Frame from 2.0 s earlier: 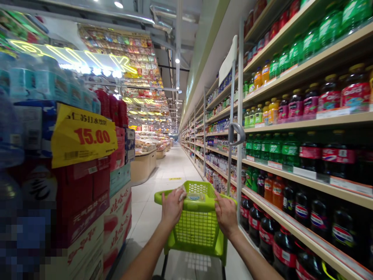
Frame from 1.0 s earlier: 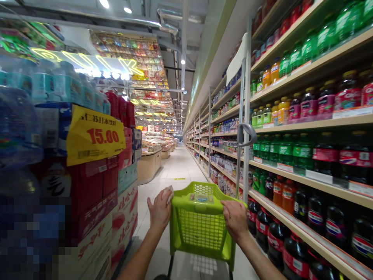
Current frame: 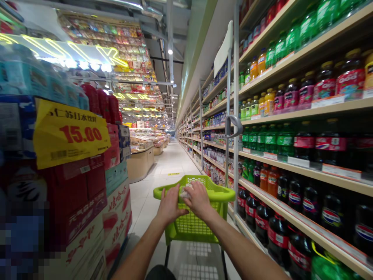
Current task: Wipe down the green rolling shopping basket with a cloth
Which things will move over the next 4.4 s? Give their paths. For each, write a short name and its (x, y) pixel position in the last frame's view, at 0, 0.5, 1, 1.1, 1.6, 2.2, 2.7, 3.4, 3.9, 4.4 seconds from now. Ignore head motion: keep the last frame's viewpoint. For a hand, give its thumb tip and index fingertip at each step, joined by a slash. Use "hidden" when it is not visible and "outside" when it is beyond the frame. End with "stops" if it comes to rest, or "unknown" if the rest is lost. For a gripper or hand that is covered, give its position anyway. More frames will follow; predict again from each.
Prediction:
green shopping cart: (195, 216) (196, 212) (196, 210) (196, 209) (196, 208) (197, 210) stops
small whitish cloth: (185, 194) (212, 194) (215, 196) (209, 197) (208, 195) (224, 185) (217, 185) (226, 187) (204, 190) (213, 192)
left hand: (185, 207)/(181, 185) (192, 203)/(188, 188) (192, 198)/(189, 188) (191, 198)/(189, 187) (192, 198)/(189, 187) (195, 199)/(192, 188) (196, 199)/(192, 188) (196, 199)/(192, 189) (189, 199)/(184, 190) (190, 198)/(182, 197)
right hand: (185, 197)/(183, 189) (216, 197)/(211, 192) (221, 197)/(215, 192) (217, 199)/(210, 193) (216, 198)/(210, 187) (227, 188)/(221, 183) (222, 193)/(217, 187) (234, 183)/(229, 184) (210, 193)/(202, 188) (218, 193)/(210, 186)

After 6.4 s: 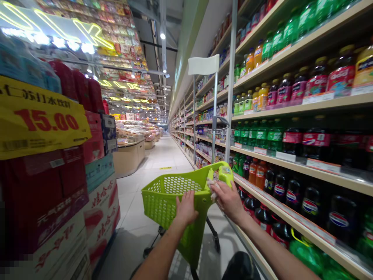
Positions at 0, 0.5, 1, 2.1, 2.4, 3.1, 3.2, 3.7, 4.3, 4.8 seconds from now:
green shopping cart: (182, 206) (177, 207) (177, 208) (171, 209) (171, 209) (171, 210) (170, 210) stops
small whitish cloth: (213, 188) (215, 183) (214, 181) (201, 196) (201, 203) (213, 181) (214, 193) (216, 193) (206, 209) (189, 191)
left hand: (196, 213)/(193, 191) (197, 214)/(194, 190) (185, 220)/(184, 197) (203, 198)/(204, 199) (201, 202)/(205, 205) (182, 221)/(182, 199) (182, 223)/(182, 200) (180, 225)/(181, 200) (179, 225)/(181, 200) (168, 225)/(167, 204)
right hand: (218, 195)/(209, 187) (216, 189)/(210, 182) (215, 190)/(208, 184) (207, 200)/(201, 189) (207, 205)/(201, 197) (216, 200)/(208, 192) (216, 208)/(207, 201) (218, 204)/(210, 195) (214, 213)/(204, 207) (193, 200)/(185, 196)

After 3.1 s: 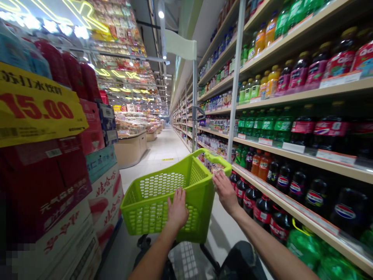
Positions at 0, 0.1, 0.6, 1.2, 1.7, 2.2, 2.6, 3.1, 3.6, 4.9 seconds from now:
small whitish cloth: (216, 173) (216, 185) (218, 184) (208, 201) (191, 183) (189, 205) (187, 209) (183, 211) (201, 182) (140, 220)
left hand: (184, 211)/(184, 190) (183, 213)/(184, 191) (181, 215)/(183, 191) (181, 215)/(182, 192) (170, 215)/(169, 195) (163, 221)/(164, 199) (165, 228)/(170, 206) (185, 211)/(188, 211) (179, 208)/(181, 208) (144, 231)/(146, 232)
right hand: (218, 191)/(211, 184) (218, 199)/(209, 193) (220, 196)/(212, 187) (216, 204)/(206, 198) (194, 191)/(187, 187) (190, 214)/(182, 211) (192, 219)/(182, 213) (190, 212)/(181, 203) (201, 195)/(194, 192) (142, 229)/(133, 223)

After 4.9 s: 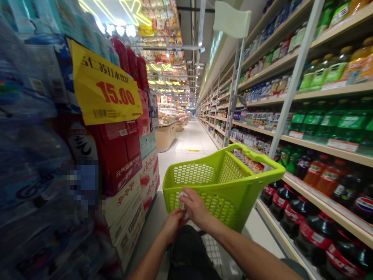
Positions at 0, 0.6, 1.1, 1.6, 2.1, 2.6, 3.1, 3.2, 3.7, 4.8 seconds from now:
small whitish cloth: (184, 199) (174, 198) (195, 205) (207, 193) (224, 185) (244, 192) (273, 167) (271, 164) (273, 167) (233, 181)
left hand: (187, 210)/(188, 211) (160, 206)/(161, 204) (176, 214)/(176, 202) (195, 214)/(196, 196) (207, 206)/(209, 187) (218, 201)/(219, 183) (221, 205)/(218, 183) (221, 206)/(218, 183) (221, 210)/(218, 185) (221, 208)/(214, 184)
right hand: (185, 207)/(178, 200) (171, 210)/(167, 207) (192, 211)/(188, 207) (211, 203)/(204, 196) (230, 199)/(221, 190) (250, 198)/(240, 190) (271, 172)/(264, 165) (267, 174)/(258, 167) (274, 176)/(264, 168) (242, 185)/(233, 180)

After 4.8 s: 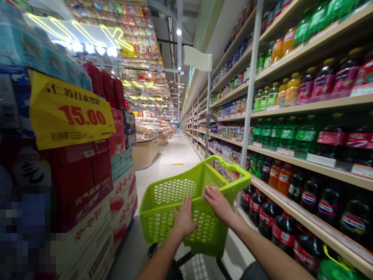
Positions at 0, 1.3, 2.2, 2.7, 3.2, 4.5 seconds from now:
green shopping cart: (189, 208) (194, 203) (199, 204) (203, 201) (203, 197) (207, 196)
small whitish cloth: (206, 194) (200, 197) (217, 193) (210, 194) (196, 199) (210, 209)
left hand: (194, 224)/(189, 199) (181, 227)/(181, 202) (186, 230)/(184, 205) (171, 230)/(170, 206) (172, 234)/(172, 208) (196, 237)/(195, 212)
right hand: (214, 197)/(206, 193) (209, 199)/(200, 195) (218, 195)/(213, 196) (212, 201)/(204, 195) (201, 206)/(193, 199) (216, 214)/(207, 207)

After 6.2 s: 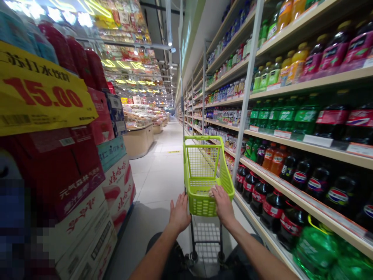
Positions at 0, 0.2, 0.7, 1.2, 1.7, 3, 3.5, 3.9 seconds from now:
small whitish cloth: (212, 191) (196, 194) (204, 224) (214, 216) (227, 203) (199, 200) (220, 201) (228, 196)
left hand: (187, 217)/(187, 195) (189, 218)/(189, 196) (186, 229)/(186, 206) (200, 231)/(200, 207) (216, 234)/(217, 212) (190, 232)/(190, 207) (207, 230)/(208, 206) (215, 232)/(216, 209)
right hand: (214, 200)/(206, 190) (201, 204)/(193, 197) (205, 221)/(198, 219) (219, 218)/(211, 211) (235, 213)/(225, 203) (207, 212)/(198, 204) (227, 214)/(218, 204) (235, 210)/(227, 198)

